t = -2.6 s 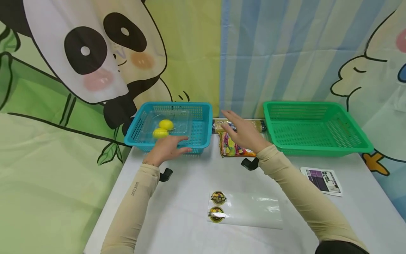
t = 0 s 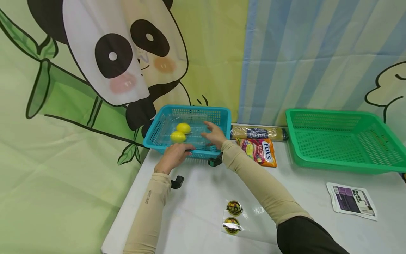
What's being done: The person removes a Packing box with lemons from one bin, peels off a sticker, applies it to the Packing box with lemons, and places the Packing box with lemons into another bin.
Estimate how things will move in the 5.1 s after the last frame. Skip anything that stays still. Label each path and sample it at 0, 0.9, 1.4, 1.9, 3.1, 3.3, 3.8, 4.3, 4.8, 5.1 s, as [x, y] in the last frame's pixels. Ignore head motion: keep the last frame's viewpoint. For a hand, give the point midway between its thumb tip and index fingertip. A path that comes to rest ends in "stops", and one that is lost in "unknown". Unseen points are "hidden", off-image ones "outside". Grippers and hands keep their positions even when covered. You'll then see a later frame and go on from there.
clear plastic box with lemons: [185, 130] [184, 130] [184, 132] [187, 127] [206, 112] [214, 111] [238, 114] [257, 127] [269, 143] [268, 155]
right hand: [200, 128] [200, 127] [201, 127] [205, 123] [231, 111] [240, 111] [267, 116] [289, 128] [302, 147] [303, 160]

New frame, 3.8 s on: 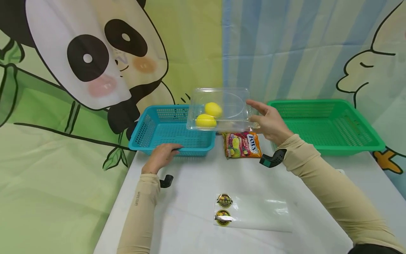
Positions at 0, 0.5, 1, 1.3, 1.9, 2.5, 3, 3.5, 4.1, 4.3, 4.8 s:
clear plastic box with lemons: [220, 109] [239, 120] [251, 135] [251, 147] [249, 164] [249, 167] stops
left hand: [179, 151] [178, 150] [179, 150] [179, 150] [178, 150] [179, 150] [178, 150] [179, 151] [198, 160] [203, 170] [212, 191]
right hand: [248, 110] [269, 119] [282, 137] [283, 148] [278, 165] [277, 168] [277, 168] [278, 169] [283, 168] [288, 165] [260, 186]

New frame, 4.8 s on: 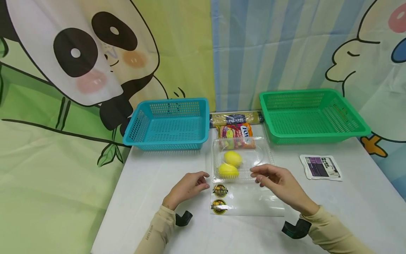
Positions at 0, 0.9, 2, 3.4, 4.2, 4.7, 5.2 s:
round black and gold sticker: [220, 190] [220, 190] [220, 191] [227, 189] [230, 168] [229, 154] [231, 155]
left hand: [208, 183] [213, 186] [214, 190] [211, 193] [212, 175] [228, 162] [227, 163]
right hand: [253, 175] [236, 201] [215, 198] [230, 191] [235, 171] [228, 165] [230, 164]

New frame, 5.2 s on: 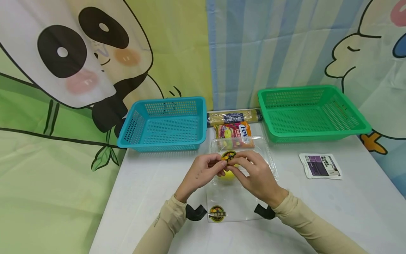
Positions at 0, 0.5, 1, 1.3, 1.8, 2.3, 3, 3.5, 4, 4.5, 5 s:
round black and gold sticker: [230, 157] [232, 155] [236, 152] [238, 151] [240, 154] stops
left hand: [226, 165] [227, 161] [229, 154] [231, 155] [232, 159] [232, 159] [231, 159] [236, 157] [233, 161] [225, 155] [218, 157]
right hand: [228, 167] [239, 154] [243, 152] [246, 153] [247, 155] [247, 157] [248, 156] [243, 158] [247, 161] [254, 155] [267, 148]

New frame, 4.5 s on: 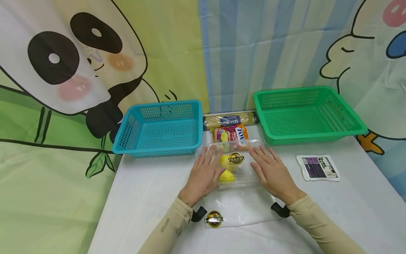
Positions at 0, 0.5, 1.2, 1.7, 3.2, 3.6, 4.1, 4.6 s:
clear plastic box with lemons: [239, 164] [239, 164] [239, 164] [239, 164] [242, 158] [245, 146] [249, 126] [258, 114]
round black and gold sticker: [236, 159] [236, 159] [236, 159] [236, 159] [237, 155] [238, 144] [240, 123] [249, 108]
left hand: [221, 159] [215, 160] [215, 160] [215, 163] [212, 166] [211, 157] [212, 139] [221, 124]
right hand: [251, 158] [264, 151] [292, 137] [297, 136] stops

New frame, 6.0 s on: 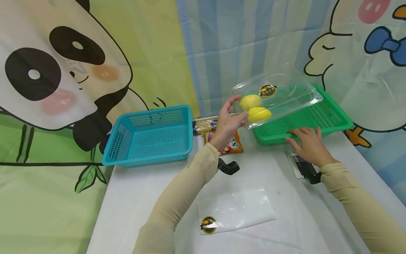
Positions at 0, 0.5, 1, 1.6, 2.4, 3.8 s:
clear plastic box with lemons: [276, 97] [286, 100] [288, 102] [291, 104] [292, 111] [291, 114]
round black and gold sticker: [268, 90] [280, 94] [282, 97] [287, 98] [289, 105] [290, 110]
left hand: [244, 105] [257, 106] [261, 108] [267, 108] [271, 112] [269, 117]

